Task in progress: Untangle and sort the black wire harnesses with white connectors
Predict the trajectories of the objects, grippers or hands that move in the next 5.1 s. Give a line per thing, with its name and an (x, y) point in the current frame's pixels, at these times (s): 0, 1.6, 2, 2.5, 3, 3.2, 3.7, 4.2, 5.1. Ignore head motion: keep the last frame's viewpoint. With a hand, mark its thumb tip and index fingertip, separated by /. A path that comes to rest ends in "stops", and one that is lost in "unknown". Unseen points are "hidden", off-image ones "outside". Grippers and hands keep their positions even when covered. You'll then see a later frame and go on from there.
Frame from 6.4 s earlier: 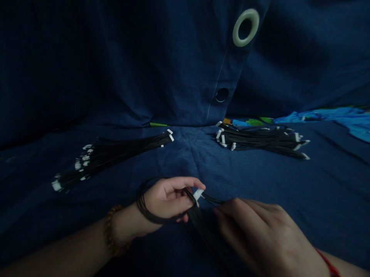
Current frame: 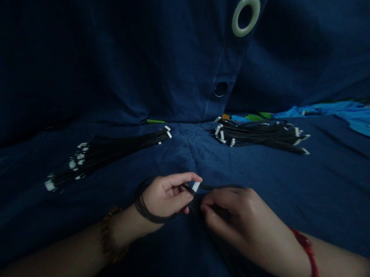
left hand: (195, 192)/(201, 180) (192, 194)/(199, 181) (194, 193)/(199, 180) (194, 195)/(199, 182) (193, 197)/(202, 185) (195, 200)/(204, 187) (193, 195)/(200, 182) stops

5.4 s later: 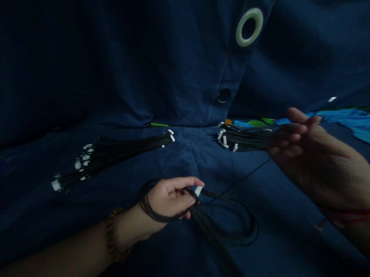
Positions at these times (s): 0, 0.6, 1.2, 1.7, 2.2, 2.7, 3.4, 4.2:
left hand: (198, 199)/(204, 185) (201, 203)/(206, 189) (202, 205)/(209, 191) (201, 201)/(205, 187) (198, 198)/(203, 185) (198, 197)/(204, 185) (196, 196)/(203, 183) (196, 195)/(201, 182)
right hand: (306, 121)/(270, 120) (223, 217)/(229, 234) (223, 217)/(230, 237) (235, 208)/(236, 213) unknown

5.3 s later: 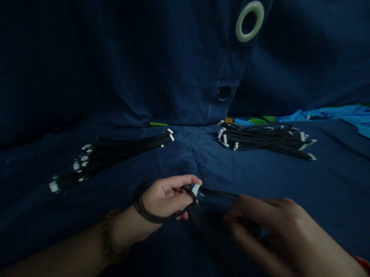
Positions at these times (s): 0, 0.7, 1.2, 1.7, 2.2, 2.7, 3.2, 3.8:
left hand: (197, 198)/(201, 183) (198, 204)/(205, 189) (199, 205)/(205, 189) (198, 199)/(202, 184) stops
right hand: (232, 225)/(232, 238) (226, 219)/(227, 230) (234, 211)/(228, 213) unknown

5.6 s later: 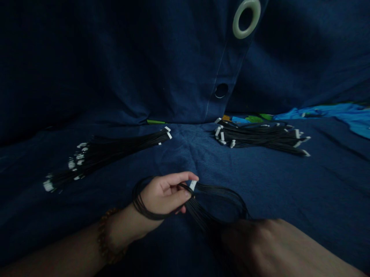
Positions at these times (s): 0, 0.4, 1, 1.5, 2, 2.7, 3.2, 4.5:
right hand: (248, 246)/(232, 260) (212, 223)/(209, 234) (203, 207)/(203, 225) (286, 152)/(279, 163) (228, 221)/(229, 235) (226, 219)/(223, 232) (224, 224)/(220, 234) (236, 238)/(225, 251)

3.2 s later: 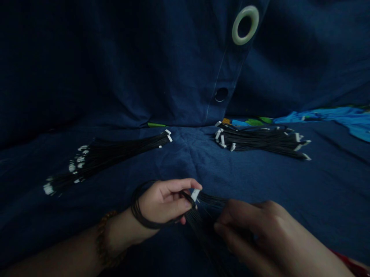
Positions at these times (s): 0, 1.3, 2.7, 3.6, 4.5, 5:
black wire harness with white connector: (192, 202) (189, 194) (190, 195) (192, 199) (192, 204) (190, 196)
left hand: (196, 202)/(202, 188) (193, 193)/(196, 180) (192, 196)/(197, 181) (196, 199)/(200, 184) (194, 207)/(203, 191) (194, 197)/(198, 182)
right hand: (224, 229)/(221, 240) (237, 244)/(226, 257) (254, 174)/(249, 175) (224, 222)/(229, 238) (220, 217)/(223, 233) unknown

